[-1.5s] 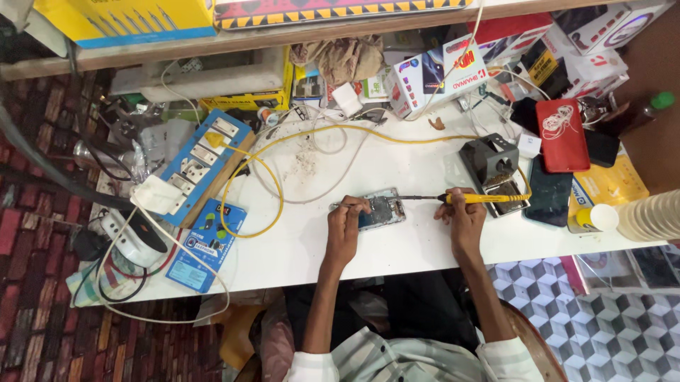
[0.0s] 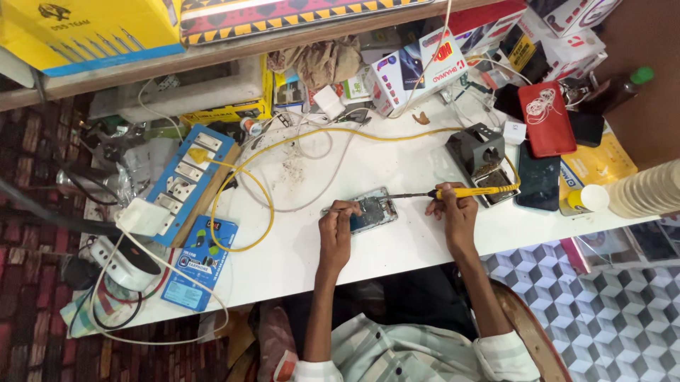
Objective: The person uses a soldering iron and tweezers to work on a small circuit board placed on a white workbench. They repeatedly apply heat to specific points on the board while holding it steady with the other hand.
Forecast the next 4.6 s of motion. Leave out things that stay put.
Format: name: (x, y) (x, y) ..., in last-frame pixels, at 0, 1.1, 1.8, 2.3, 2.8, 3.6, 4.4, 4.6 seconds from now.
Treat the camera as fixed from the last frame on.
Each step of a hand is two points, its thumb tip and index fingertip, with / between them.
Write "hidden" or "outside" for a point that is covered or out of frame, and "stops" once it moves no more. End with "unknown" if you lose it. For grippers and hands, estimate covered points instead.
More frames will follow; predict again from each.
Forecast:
right hand: (449, 185)/(437, 189) (445, 187)/(436, 193) (445, 186)/(436, 192) (448, 187)/(438, 193) (447, 189)/(438, 196) (448, 188)/(439, 193) (455, 189)/(452, 197) (450, 189)/(447, 198)

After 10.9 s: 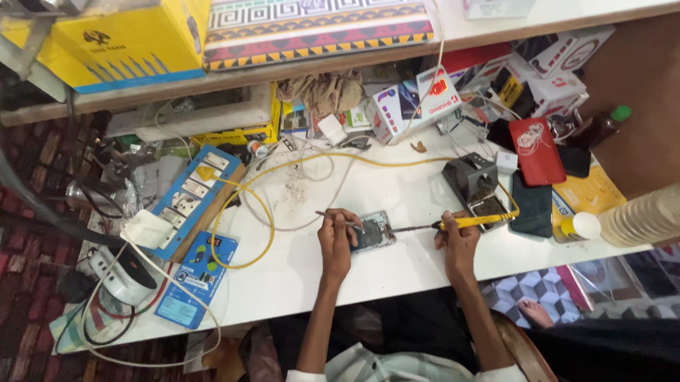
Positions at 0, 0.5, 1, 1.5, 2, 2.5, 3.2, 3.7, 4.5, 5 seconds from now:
left hand: (339, 213)/(352, 219) (352, 221)/(359, 227) (353, 219)/(361, 224) (349, 218)/(357, 226) (350, 217)/(359, 227) (350, 220)/(358, 229) (350, 218)/(360, 229) (349, 221)/(358, 231) stops
right hand: (447, 213)/(446, 224) (445, 213)/(444, 224) (444, 213)/(442, 223) (453, 211)/(447, 217) (452, 209)/(445, 219) (447, 209)/(441, 218) (441, 210)/(439, 221) (441, 209)/(437, 219) (439, 211)/(431, 220) (438, 214)/(432, 224)

